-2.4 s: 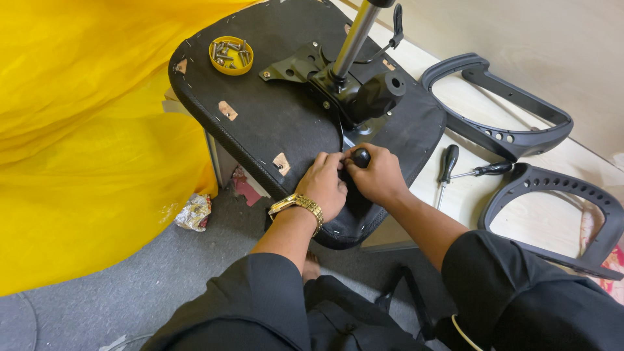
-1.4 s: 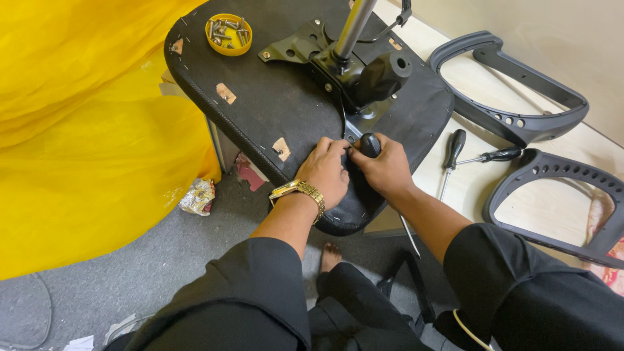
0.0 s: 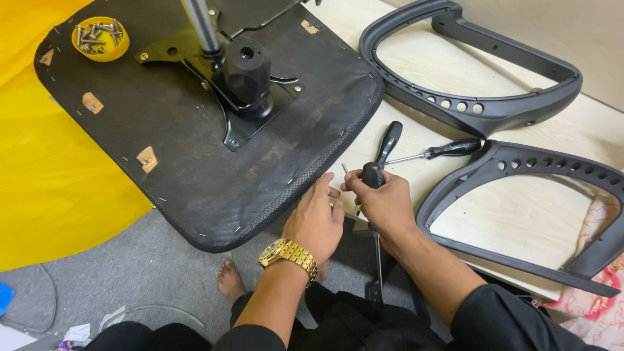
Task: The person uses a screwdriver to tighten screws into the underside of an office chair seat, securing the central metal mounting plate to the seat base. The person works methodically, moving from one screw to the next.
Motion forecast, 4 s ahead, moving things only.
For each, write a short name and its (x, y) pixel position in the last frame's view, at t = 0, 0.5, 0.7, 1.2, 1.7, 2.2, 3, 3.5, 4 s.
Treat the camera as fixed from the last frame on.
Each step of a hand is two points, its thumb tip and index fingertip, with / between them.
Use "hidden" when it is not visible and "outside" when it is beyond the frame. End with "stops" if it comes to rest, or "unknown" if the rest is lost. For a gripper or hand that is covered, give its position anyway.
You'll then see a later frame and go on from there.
long black-handled screwdriver: (373, 195) (375, 194) (360, 198) (297, 218) (238, 220) (214, 216) (217, 200) (215, 191) (215, 203)
small silver screw: (345, 170) (342, 171) (324, 178) (251, 205) (181, 212) (160, 188) (151, 125) (137, 99) hidden
left hand: (338, 205)/(328, 174) (338, 190)/(330, 181) (328, 183)/(330, 187) (245, 200)/(254, 202) (188, 211)/(206, 215) (157, 194)/(175, 199) (150, 134)/(154, 132) (133, 109)/(138, 103) (116, 77)/(117, 73)
right hand: (348, 177)/(345, 180) (348, 181)/(345, 185) (330, 186)/(329, 194) (258, 214)/(259, 211) (196, 215)/(200, 214) (172, 202)/(179, 198) (175, 156)/(185, 162) (174, 150)/(192, 168) (170, 156)/(186, 170)

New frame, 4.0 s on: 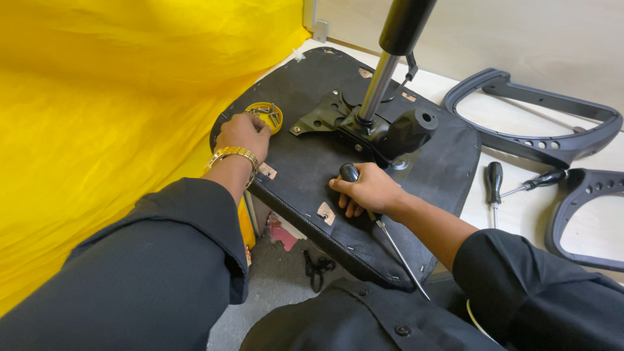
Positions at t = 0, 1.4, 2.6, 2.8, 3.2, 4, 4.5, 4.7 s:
long black-handled screwdriver: (374, 215) (378, 203) (420, 201) (422, 195) (431, 190) (428, 146) (421, 139) (421, 140)
black office chair seat with metal mounting plate: (349, 151) (349, 151) (349, 151) (349, 151) (349, 151) (330, 149) stops
left hand: (267, 129)/(262, 127) (332, 181)/(330, 171) (386, 205)/(375, 193) (386, 199)/(373, 185) (387, 193)/(367, 177) (405, 233)/(376, 179) (394, 230)/(382, 178) (391, 228)/(381, 176)
right hand: (332, 183)/(340, 194) (348, 193)/(352, 193) (395, 158)/(391, 164) (402, 158)/(400, 157) (405, 159)/(412, 160) (412, 125)/(418, 118) (397, 130)/(400, 114) (397, 132)/(402, 115)

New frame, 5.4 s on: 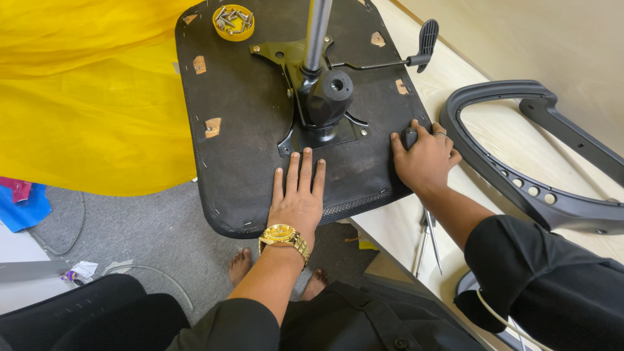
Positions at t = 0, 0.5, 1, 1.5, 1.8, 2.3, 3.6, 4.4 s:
long black-handled screwdriver: (414, 161) (419, 167) (441, 143) (470, 139) (471, 109) (438, 86) (439, 84) (416, 70)
black office chair seat with metal mounting plate: (300, 105) (306, 102) (313, 107) (319, 110) (302, 109) stops
left hand: (300, 219)/(322, 156) (297, 220)/(322, 159) (341, 223)/(315, 157) (347, 178)/(348, 158) (351, 179)/(356, 140) (351, 181)/(366, 137) (352, 180)/(364, 134) (373, 150)/(363, 141)
right hand: (394, 137)/(415, 124) (394, 147)/(418, 139) (417, 128)/(432, 131) (483, 80)/(487, 71) (502, 54)/(516, 50) (454, 29)/(466, 27) (481, 9)/(477, 23) outside/(419, 44)

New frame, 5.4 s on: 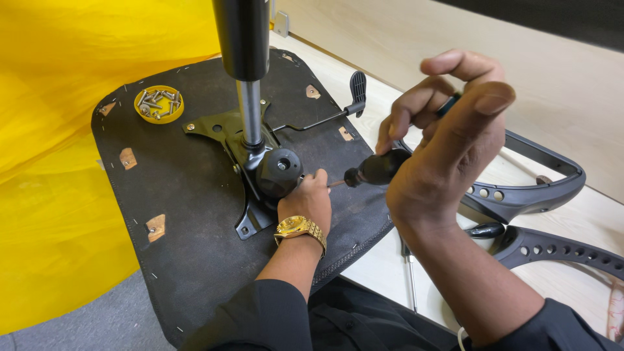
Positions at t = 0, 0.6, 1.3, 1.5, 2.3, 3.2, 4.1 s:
long black-handled screwdriver: (365, 174) (367, 158) (354, 176) (354, 177) (354, 181) (360, 157) (366, 143)
black star-shaped chair base: (240, 5) (240, 5) outside outside outside outside hidden
right hand: (495, 119)/(424, 84) (539, 102)/(424, 77) outside/(495, 97) (619, 55)/(505, 49) (602, 62)/(488, 31) (359, 157)/(386, 107) (387, 133)/(400, 93)

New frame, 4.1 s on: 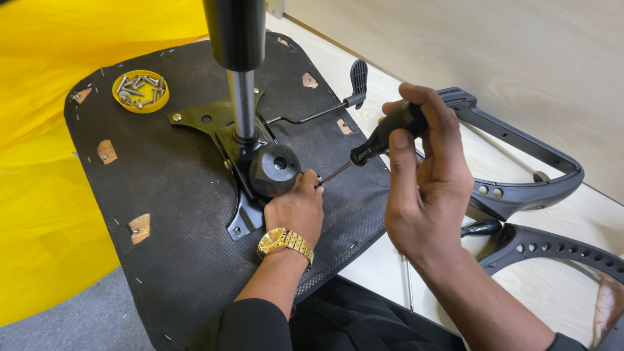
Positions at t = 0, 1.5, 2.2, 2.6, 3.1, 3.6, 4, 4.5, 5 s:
long black-handled screwdriver: (371, 147) (371, 144) (362, 135) (354, 139) (351, 142) (340, 153) (348, 148) (339, 149) (351, 144)
right hand: (394, 137)/(409, 93) (415, 112)/(404, 91) (388, 105)/(384, 73) (374, 105)/(365, 85) (374, 112)/(369, 80) (364, 125)/(354, 104) (376, 103)/(362, 97) (361, 106)/(354, 86) (380, 103)/(367, 81)

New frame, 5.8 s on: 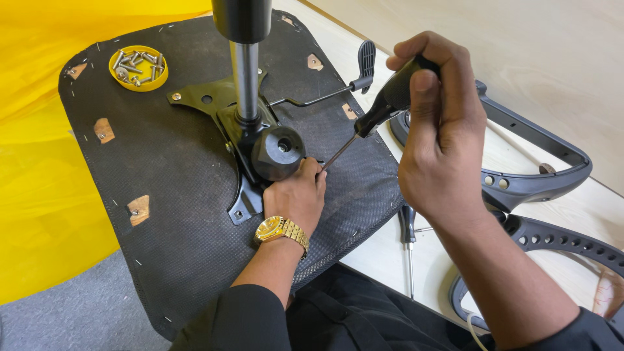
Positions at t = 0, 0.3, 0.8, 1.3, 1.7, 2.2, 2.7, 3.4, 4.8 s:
long black-handled screwdriver: (372, 119) (363, 123) (358, 126) (355, 124) (343, 122) (366, 110) (384, 112) (382, 131) (402, 124)
small silver screw: (319, 174) (319, 174) (321, 170) (319, 174) (320, 171) (324, 170) (328, 172) (335, 174) (332, 178)
right hand: (418, 71)/(405, 56) (390, 83)/(383, 56) (386, 83)/(375, 60) (382, 82)/(364, 59) (345, 82)/(328, 51) (378, 63)/(362, 41) (407, 75)/(382, 55) (372, 98)/(365, 79) (422, 98)/(405, 61)

